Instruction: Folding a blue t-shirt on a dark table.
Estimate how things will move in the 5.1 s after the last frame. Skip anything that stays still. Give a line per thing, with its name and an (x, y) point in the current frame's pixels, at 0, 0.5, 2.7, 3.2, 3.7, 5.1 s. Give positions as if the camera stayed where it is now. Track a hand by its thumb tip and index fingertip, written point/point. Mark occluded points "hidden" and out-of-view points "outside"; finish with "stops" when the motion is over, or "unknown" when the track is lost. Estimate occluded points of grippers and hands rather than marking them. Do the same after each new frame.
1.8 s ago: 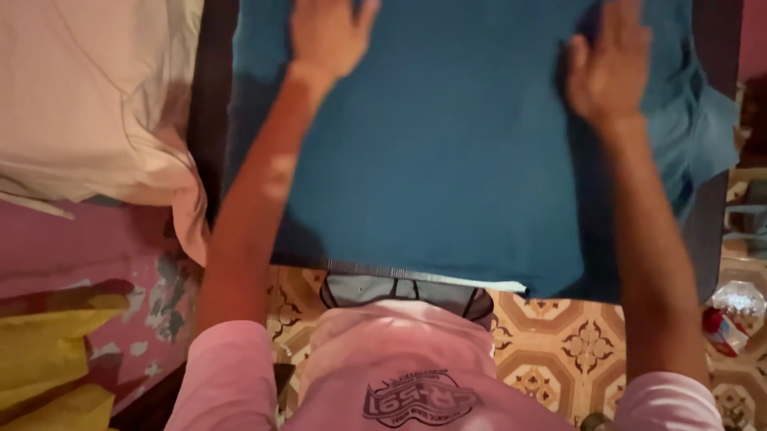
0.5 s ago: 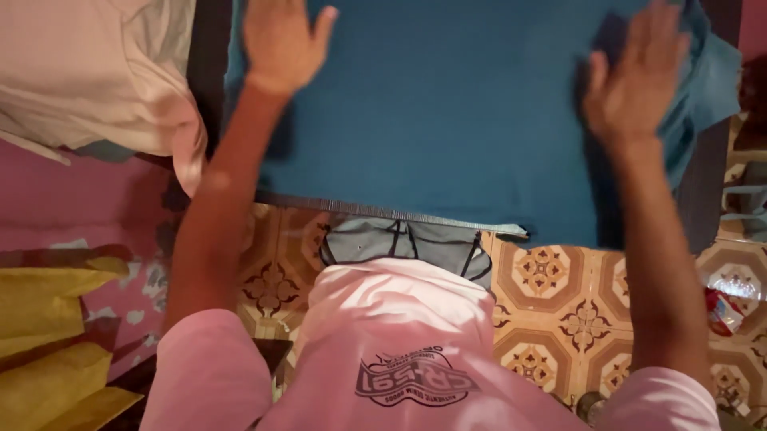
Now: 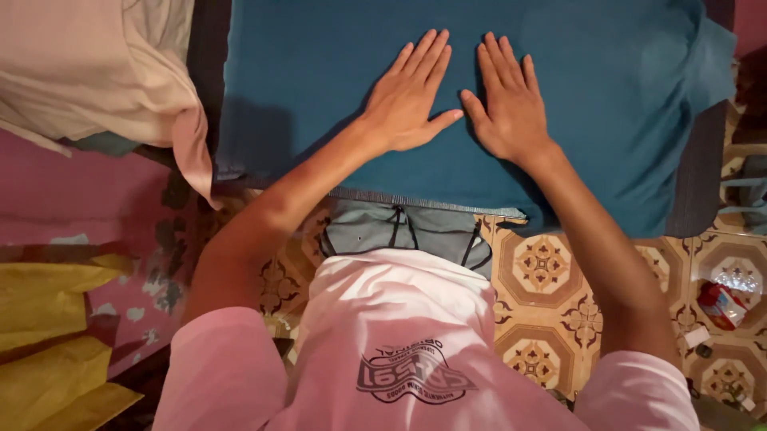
left hand: (458, 110)/(445, 44) (345, 113)/(309, 53) unknown
right hand: (468, 96)/(486, 46) (555, 115)/(578, 72) (625, 14)/outside outside outside outside

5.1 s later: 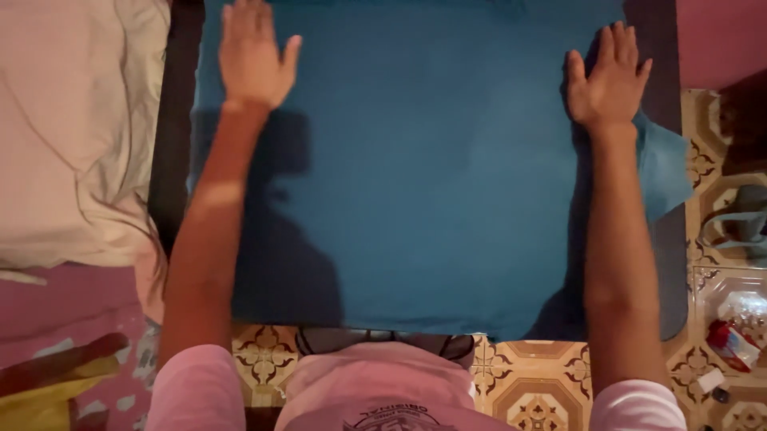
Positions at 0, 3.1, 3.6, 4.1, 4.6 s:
blue t-shirt: (422, 162) (410, 165) (414, 166) (405, 166) (412, 162)
right hand: (574, 55)/(607, 27) (612, 64)/(614, 42) (613, 62)/(616, 45) (611, 63)/(615, 44) (618, 61)/(625, 37)

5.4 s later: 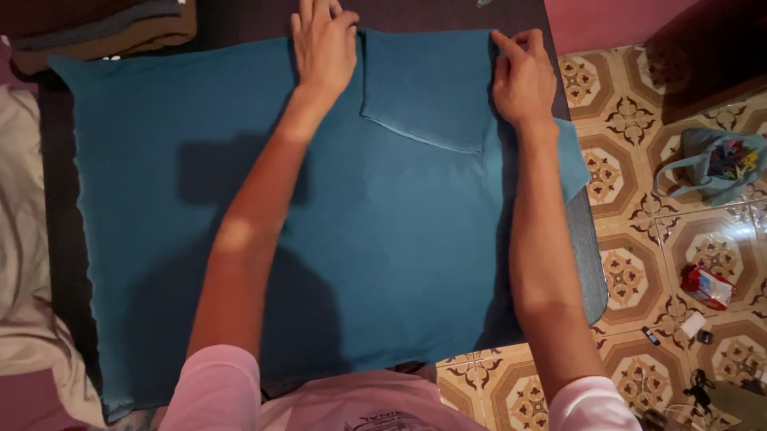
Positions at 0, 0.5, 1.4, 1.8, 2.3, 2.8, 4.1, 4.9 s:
blue t-shirt: (321, 206) (322, 208) (302, 209) stops
left hand: (355, 27)/(358, 19) (420, 77)/(404, 34) (331, 94)/(305, 50) (215, 122)/(190, 82) (156, 128)/(112, 95) (205, 146)/(162, 111) (168, 238)/(119, 208) (285, 232)/(249, 187)
right hand: (505, 59)/(496, 34) (457, 59)/(461, 27) (433, 85)/(450, 40) (431, 87)/(445, 43) (431, 87)/(443, 48) (352, 153)/(355, 120) (394, 231)/(408, 180) (278, 234)/(271, 184)

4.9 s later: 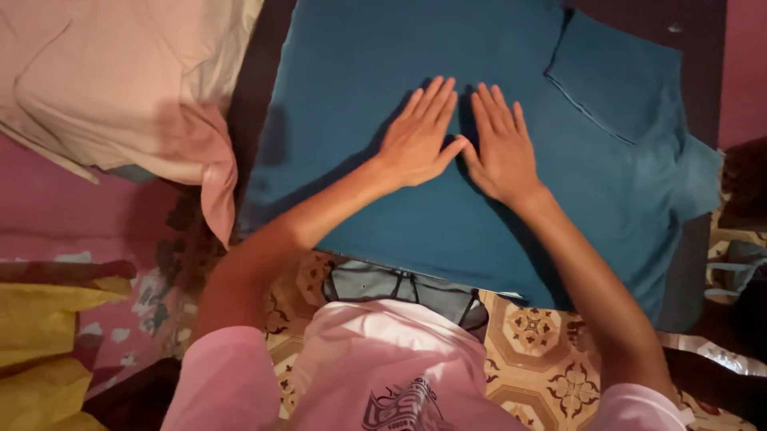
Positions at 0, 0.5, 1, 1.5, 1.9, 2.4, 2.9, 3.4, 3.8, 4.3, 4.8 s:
blue t-shirt: (470, 134) (470, 134) (470, 134) (470, 134) (470, 134) (470, 134) (470, 134) (470, 134) (470, 134) (483, 117) (478, 115)
left hand: (466, 143)/(448, 92) (386, 119)/(366, 69) (381, 112)/(348, 66) (462, 155)/(447, 100) (423, 148)/(409, 90) (399, 136)/(380, 81) (395, 133)/(379, 81) (472, 203)/(475, 158) (522, 271)/(556, 256) (523, 297)/(551, 290) (524, 312)/(546, 308)
right hand: (461, 141)/(478, 95) (521, 146)/(545, 106) (515, 153)/(542, 111) (449, 155)/(460, 108) (477, 159)/(497, 114) (538, 167)/(566, 129) (585, 209)/(614, 179) (630, 250)/(645, 228) (650, 285)/(665, 273) (638, 302)/(658, 285) (602, 317)/(629, 290)

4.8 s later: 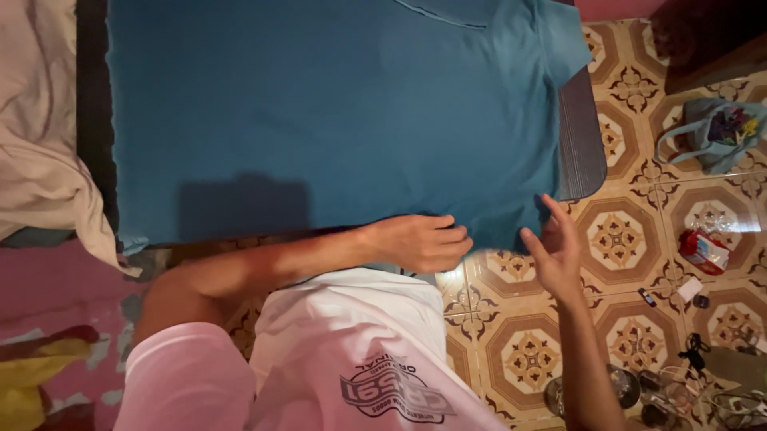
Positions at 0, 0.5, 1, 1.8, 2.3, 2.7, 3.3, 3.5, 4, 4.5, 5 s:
blue t-shirt: (338, 78) (334, 84) (332, 88) (328, 84) (328, 89) (327, 90) (323, 92) (320, 91) (319, 100) stops
left hand: (439, 256)/(457, 245) (458, 254)/(474, 248) (476, 239)/(496, 221) (452, 147)/(447, 133) (416, 147)/(407, 128) (418, 139)/(407, 138) (418, 149)/(406, 128) (453, 202)/(452, 158) (458, 234)/(457, 169) (324, 188)/(291, 132) (216, 190)/(163, 149)
right hand: (525, 233)/(541, 200) (580, 261)/(567, 239) (558, 212)/(572, 200) (591, 135)/(577, 144) (515, 130)/(501, 114) (505, 113)/(509, 108) (499, 107)/(512, 100) (483, 126)/(492, 106) (467, 151)/(477, 110) (459, 159)/(474, 110) (461, 162)/(477, 114)

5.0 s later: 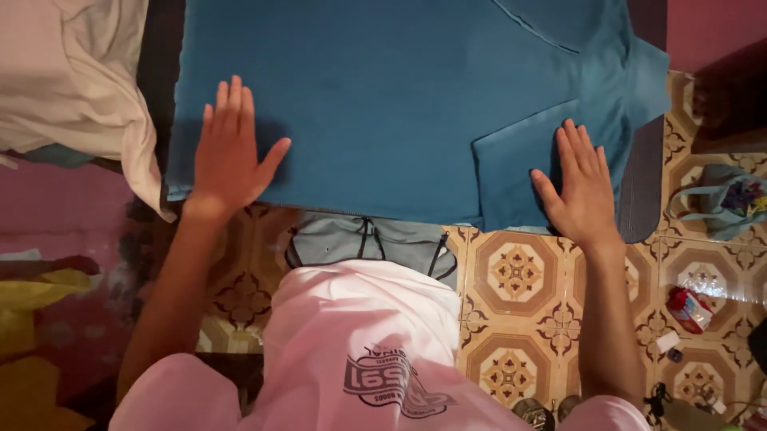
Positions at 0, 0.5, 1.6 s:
left hand: (288, 142)/(247, 88) (395, 130)/(368, 63) (285, 87)/(245, 35)
right hand: (536, 172)/(564, 129) (483, 139)/(512, 89) (484, 140)/(504, 94)

